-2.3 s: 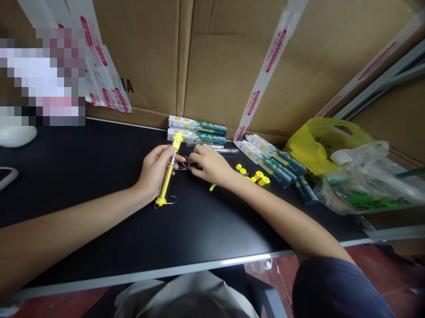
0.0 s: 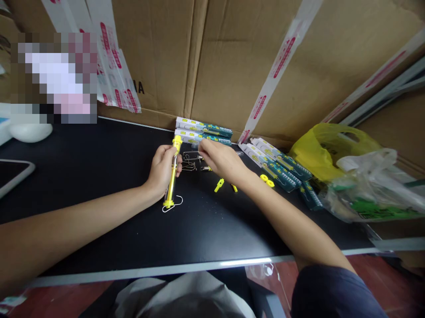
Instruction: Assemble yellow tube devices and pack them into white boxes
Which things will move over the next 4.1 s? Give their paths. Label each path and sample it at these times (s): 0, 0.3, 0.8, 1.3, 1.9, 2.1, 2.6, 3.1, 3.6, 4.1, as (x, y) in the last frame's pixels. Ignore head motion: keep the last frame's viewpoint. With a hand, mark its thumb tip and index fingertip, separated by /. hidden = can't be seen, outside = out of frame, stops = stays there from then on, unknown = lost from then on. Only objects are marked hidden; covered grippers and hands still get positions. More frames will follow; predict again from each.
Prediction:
yellow and clear tube device: (173, 173) (172, 172) (178, 177) (184, 199) (183, 200) (184, 200) (186, 201) (185, 202) (184, 203) (183, 205)
metal wire handle loop: (194, 158) (197, 150) (208, 147) (219, 174) (214, 175) (213, 172) (215, 165) (214, 162) (215, 164) (217, 165)
left hand: (178, 148)/(176, 152) (177, 149)/(174, 151) (188, 153)/(188, 155) (206, 175)/(204, 179) (207, 173)/(200, 181) (208, 171)/(201, 180) (207, 169)/(203, 178) (203, 169)/(202, 183) (203, 171)/(196, 197) (204, 173)/(191, 198)
right hand: (201, 152)/(200, 156) (197, 141)/(194, 145) (208, 141)/(212, 142) (223, 169)/(222, 168) (217, 173)/(216, 175) (212, 175)/(217, 169) (205, 175)/(211, 178) (206, 171)/(210, 182) (206, 176)/(211, 182) (209, 178)/(211, 185)

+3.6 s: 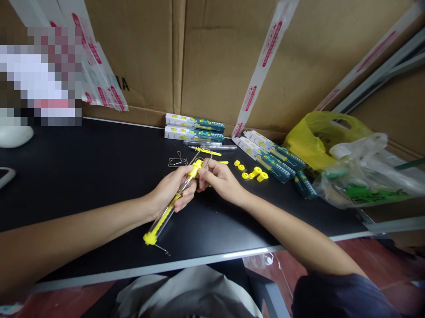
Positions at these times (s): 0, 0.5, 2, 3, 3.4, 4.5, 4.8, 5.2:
yellow and clear tube device: (175, 200) (174, 201) (183, 193) (192, 184) (195, 183) (233, 155) (230, 158) (243, 150)
metal wire handle loop: (205, 158) (207, 159) (207, 166) hidden hidden hidden hidden hidden
left hand: (194, 167)/(187, 192) (195, 168)/(182, 194) (199, 169)/(195, 174) (204, 172)/(195, 178) (206, 173)/(197, 175) (213, 194)/(210, 182) (212, 193)/(209, 178) (211, 192)/(209, 176)
right hand: (195, 170)/(202, 176) (198, 173)/(203, 180) (206, 166)/(208, 180) (212, 164)/(209, 165) (207, 162)/(202, 165) (256, 123)/(240, 133) (247, 129)/(235, 137) (264, 118)/(250, 129)

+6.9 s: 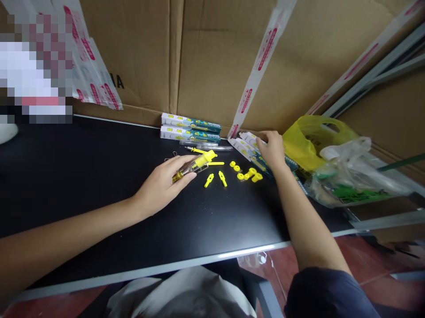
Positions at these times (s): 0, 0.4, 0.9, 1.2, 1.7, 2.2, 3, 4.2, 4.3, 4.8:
yellow and clear tube device: (190, 168) (190, 168) (175, 151) (176, 150) (180, 155) (185, 167) (189, 170) (184, 188) (184, 191) (190, 171)
white and teal long box: (269, 150) (269, 147) (230, 154) (230, 155) (230, 156) (236, 172) (245, 174) (246, 178) (245, 181) (252, 174)
left hand: (196, 173)/(197, 159) (195, 173)/(201, 156) (190, 163)/(183, 154) (184, 157)/(181, 155) (188, 164)/(188, 150) (195, 175)/(194, 163) (193, 176)/(192, 169) (187, 190)/(194, 156) (187, 194)/(199, 157) (193, 176)/(194, 156)
right hand: (258, 139)/(258, 135) (262, 145)/(267, 142) (221, 159)/(219, 149) (220, 161)/(219, 151) (219, 163)/(218, 152) (209, 180)/(208, 160) (213, 177)/(213, 163) (202, 185)/(195, 181) (197, 189)/(191, 185) (211, 177)/(203, 168)

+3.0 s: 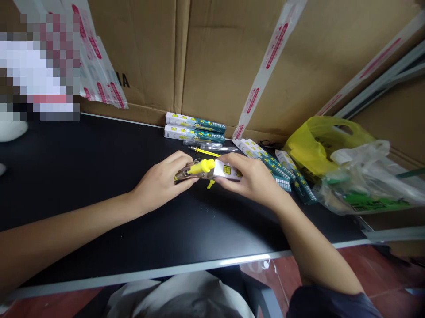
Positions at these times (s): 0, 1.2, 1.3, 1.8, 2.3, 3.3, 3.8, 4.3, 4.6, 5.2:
yellow and clear tube device: (191, 170) (186, 189) (186, 192) (192, 172) (205, 160) hidden hidden hidden hidden hidden
white and teal long box: (250, 177) (251, 182) (251, 185) (257, 177) (266, 173) (242, 194) (242, 194) (238, 197) (237, 198) (237, 190)
left hand: (195, 177)/(195, 170) (189, 192)/(197, 157) (189, 195)/(202, 158) (195, 178)/(197, 157) (184, 153)/(181, 153) (202, 179)/(199, 180) (202, 178)/(198, 191) (199, 187)/(193, 194) (199, 192)/(198, 195) (201, 179)/(199, 180)
right hand: (216, 179)/(216, 164) (205, 187)/(197, 183) (199, 191)/(193, 187) (214, 179)/(206, 169) (226, 169)/(218, 156) (204, 186)/(199, 166) (202, 192)/(196, 170) (201, 198)/(197, 171) (199, 200)/(194, 168) (205, 192)/(203, 158)

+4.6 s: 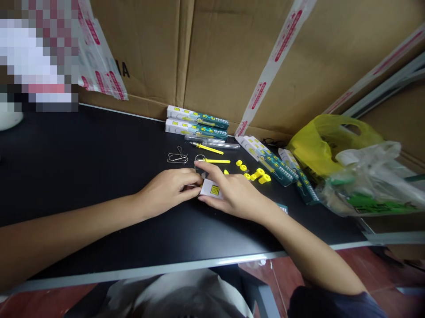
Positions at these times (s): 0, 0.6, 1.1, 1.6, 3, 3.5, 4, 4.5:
white and teal long box: (240, 197) (241, 189) (239, 190) (235, 193) (231, 189) stops
left hand: (200, 189)/(199, 193) (203, 176)/(201, 177) (203, 176)/(206, 180) (201, 185)/(201, 195) (199, 184)/(198, 179) (204, 184)/(199, 180) (205, 172)/(190, 173) (202, 175)/(189, 181)
right hand: (200, 198)/(196, 164) (207, 190)/(206, 155) (206, 193)/(203, 158) (201, 203)/(197, 163) (209, 199)/(202, 163) (209, 195)/(199, 176) (209, 193)/(205, 170) (208, 194)/(204, 171)

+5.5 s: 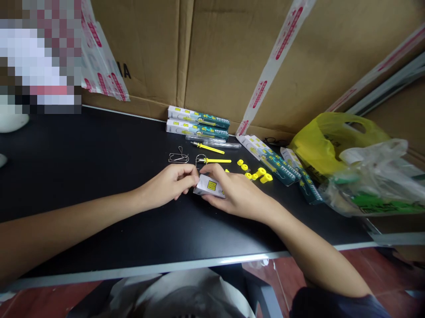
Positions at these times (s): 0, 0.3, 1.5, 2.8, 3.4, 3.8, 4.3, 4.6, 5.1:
white and teal long box: (231, 193) (231, 194) (237, 181) (200, 129) stops
yellow rod with spring: (218, 160) (218, 160) (218, 160) (218, 160) (207, 162) (204, 163) (207, 170) (205, 171) (205, 173)
metal wire handle loop: (201, 160) (201, 160) (201, 160) (201, 160) (194, 162) (187, 160) (188, 161) (187, 158) (187, 158)
left hand: (200, 177)/(193, 187) (205, 188)/(196, 189) (197, 168)/(185, 170) (175, 130)/(176, 114) (196, 175)/(189, 169) (189, 158)/(182, 166) (188, 159)/(184, 157) (198, 176)/(196, 177) (196, 176)/(194, 176)
right hand: (207, 196)/(202, 175) (207, 196)/(201, 176) (265, 198)/(270, 187) (219, 151)/(219, 150) (210, 162)/(212, 163) (208, 163)/(209, 164) (212, 170)/(211, 170) (210, 175)/(208, 170) (241, 168)/(247, 165)

